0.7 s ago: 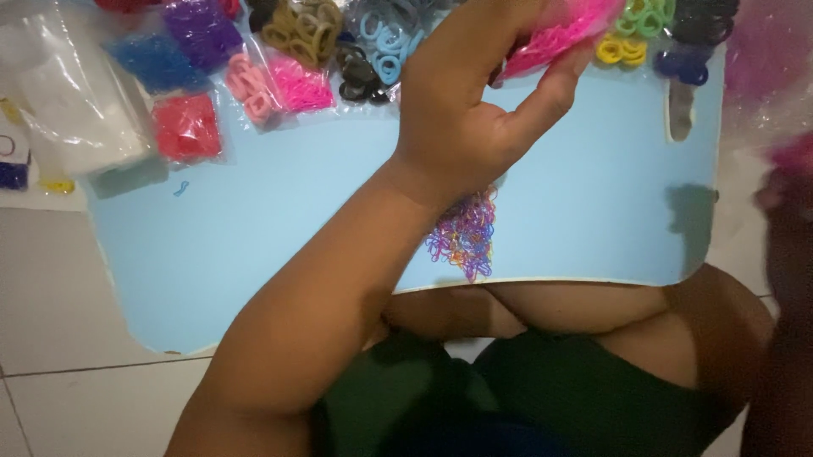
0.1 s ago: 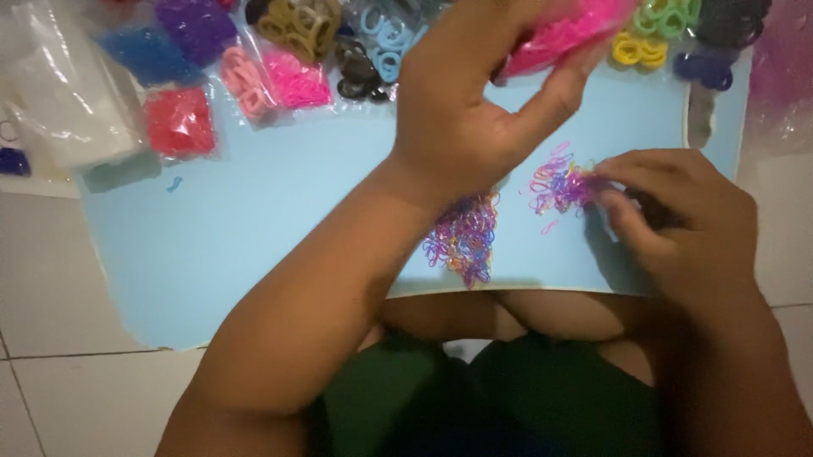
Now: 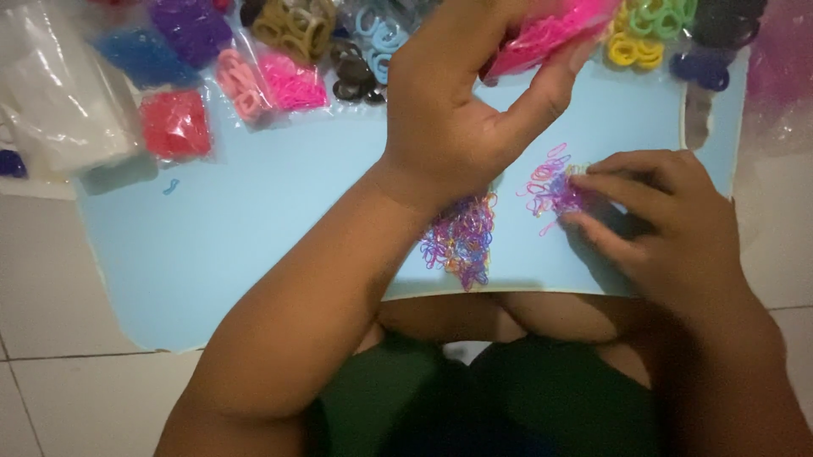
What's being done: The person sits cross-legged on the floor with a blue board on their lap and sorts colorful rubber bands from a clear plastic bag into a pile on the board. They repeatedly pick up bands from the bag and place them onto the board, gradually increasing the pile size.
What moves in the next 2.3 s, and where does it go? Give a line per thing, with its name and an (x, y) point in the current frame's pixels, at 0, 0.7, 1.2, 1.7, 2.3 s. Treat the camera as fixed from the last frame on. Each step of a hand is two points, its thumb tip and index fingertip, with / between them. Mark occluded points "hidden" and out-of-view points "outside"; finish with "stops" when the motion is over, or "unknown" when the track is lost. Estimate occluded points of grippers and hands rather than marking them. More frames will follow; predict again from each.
clear bag of pink rubber bands: (554, 34) (556, 37) (561, 37) (581, 43) (621, 139)
small clump of multicolored rubber bands: (560, 185) (579, 169) (589, 166) (599, 174) (599, 174)
single pink rubber band: (547, 228) (547, 228) (547, 228) (551, 228) (731, 182)
left hand: (569, 56)/(572, 23) (580, 57)/(576, 17) (579, 53)/(577, 21) (597, 78)/(596, 27) (593, 150)/(614, 127)
right hand: (568, 216)/(575, 179) (619, 180)/(575, 177) (596, 215)/(560, 202) (564, 230)/(565, 219) (786, 171)/(742, 199)

